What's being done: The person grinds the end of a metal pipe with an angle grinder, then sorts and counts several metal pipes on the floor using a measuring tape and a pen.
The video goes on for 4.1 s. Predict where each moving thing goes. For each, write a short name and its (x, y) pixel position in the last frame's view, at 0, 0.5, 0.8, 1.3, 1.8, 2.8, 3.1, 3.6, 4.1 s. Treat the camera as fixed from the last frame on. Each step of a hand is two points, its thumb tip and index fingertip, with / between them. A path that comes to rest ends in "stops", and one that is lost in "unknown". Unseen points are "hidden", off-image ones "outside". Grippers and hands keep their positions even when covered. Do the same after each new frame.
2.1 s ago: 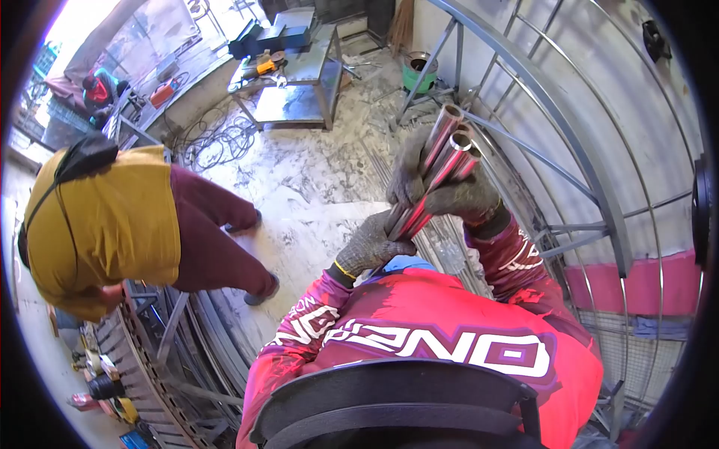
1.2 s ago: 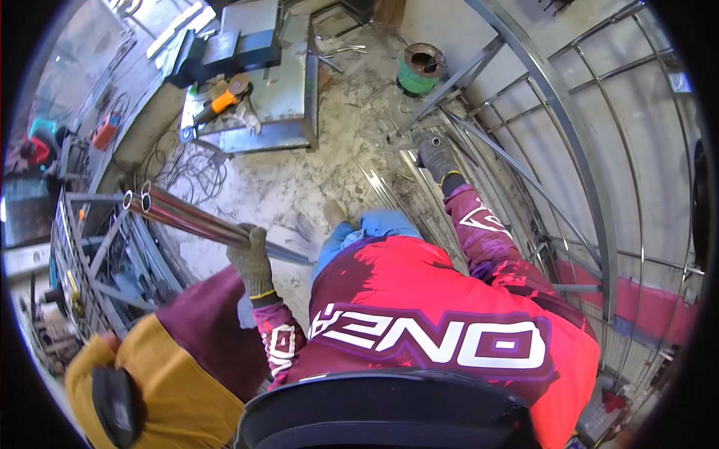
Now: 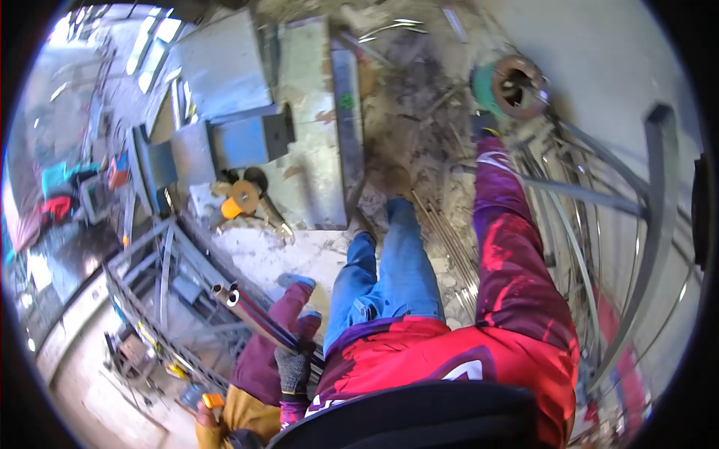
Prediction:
bundle of steel pipes: (275, 331) (268, 302) (214, 317) (182, 323) (148, 287) (108, 166) (103, 171) (154, 186) (153, 183)
left hand: (307, 341)/(306, 347) (300, 336)/(289, 339) (249, 339)/(247, 341) (196, 328)/(196, 328) (160, 293)/(160, 295) (104, 181)/(108, 172) (102, 188)/(107, 176) (139, 167)/(147, 159) (141, 163)/(151, 157)
right hand: (468, 116)/(472, 116) (426, 180)/(429, 181) (396, 182)/(398, 188) (270, 244)/(275, 238) (219, 256)/(224, 249) (98, 182)/(105, 172) (109, 197)/(117, 191) (149, 184)/(153, 182) (152, 180)/(153, 180)

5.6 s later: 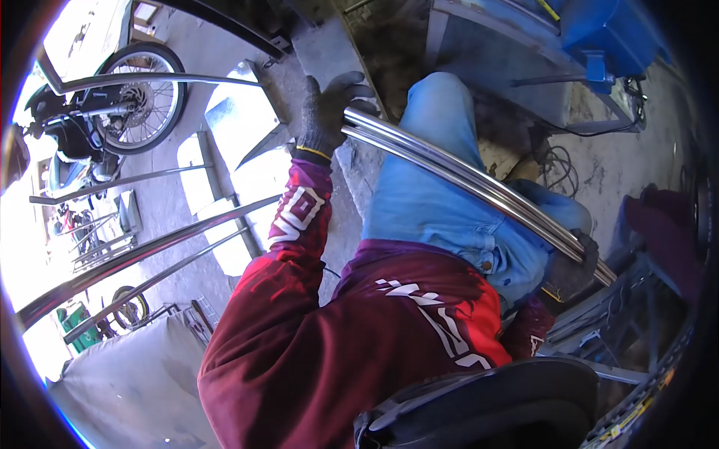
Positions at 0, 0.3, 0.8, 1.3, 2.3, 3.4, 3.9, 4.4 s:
bundle of steel pipes: (483, 185) (482, 184) (492, 189) (530, 227) (501, 202) (626, 222) (574, 136) (568, 143)
long steel pipe: hidden hidden hidden hidden hidden (228, 54) (221, 8) (226, 17)
left hand: (308, 77)/(362, 77) (314, 90)/(365, 96) (360, 90)/(372, 114) (371, 99)/(374, 103) (530, 214)/(526, 196) (256, 48)/(262, 55) (250, 8)/(251, 12) (241, 9)/(240, 12)
right hand: (593, 249)/(589, 244) (596, 251)/(591, 245) (603, 254)/(598, 251) (580, 256)/(578, 251) (581, 265)/(580, 253) unknown

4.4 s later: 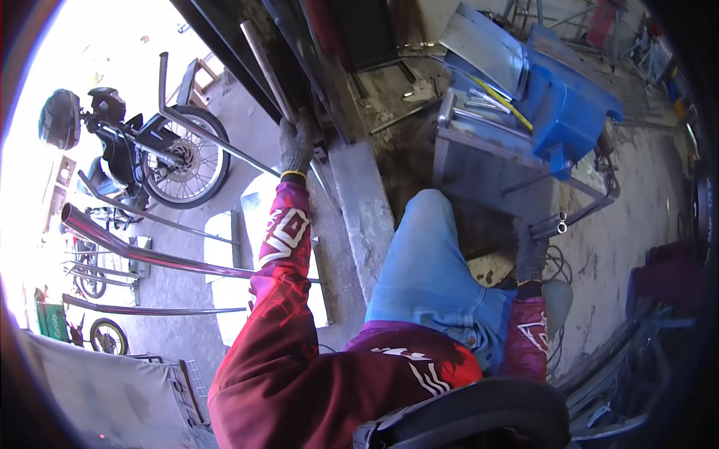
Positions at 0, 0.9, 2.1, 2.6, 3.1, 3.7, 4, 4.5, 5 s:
bundle of steel pipes: (541, 230) (548, 242) (545, 233) (542, 229) (519, 239) (533, 239) stops
long steel pipe: (292, 121) (392, 152) (390, 180) (405, 185) (410, 181) stops
left hand: (301, 118)/(299, 119) (403, 159)/(399, 151) (413, 183)/(400, 185) (439, 170)/(430, 151) (532, 246)/(538, 241) (536, 236)/(543, 229) (537, 236)/(542, 232) (540, 238)/(545, 234) (548, 246)/(548, 228)
right hand: (521, 223)/(521, 220) (528, 231)/(534, 229) (529, 226)/(529, 222) (525, 227)/(528, 224) (507, 248)/(511, 235) (529, 248)/(538, 241) stops

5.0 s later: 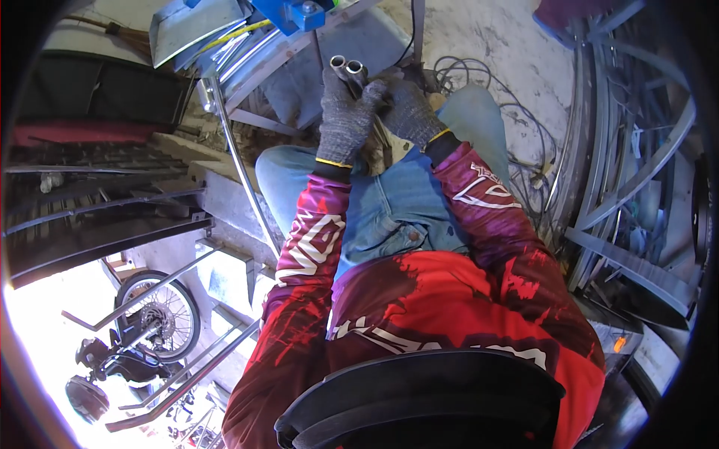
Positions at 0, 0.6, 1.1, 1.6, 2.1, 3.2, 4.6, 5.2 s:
bundle of steel pipes: (359, 90) (359, 85) (369, 83) (363, 87) hidden (361, 88) (347, 77) (343, 83)
white marker pen: hidden hidden hidden hidden (214, 56) outside (443, 20) (484, 59)
left hand: (376, 85)/(357, 71) (378, 78)/(364, 71) (374, 83)/(353, 74) (376, 82)/(357, 80) (397, 95)/(373, 71) (376, 80)/(360, 77) (359, 68)/(349, 69) (362, 72)/(346, 71)
right hand: (373, 104)/(368, 90) (369, 103)/(360, 89) (376, 97)/(369, 79) (197, 15)/(189, 15) (219, 52)/(220, 43) outside (434, 13)/(435, 10) (478, 72)/(471, 43)

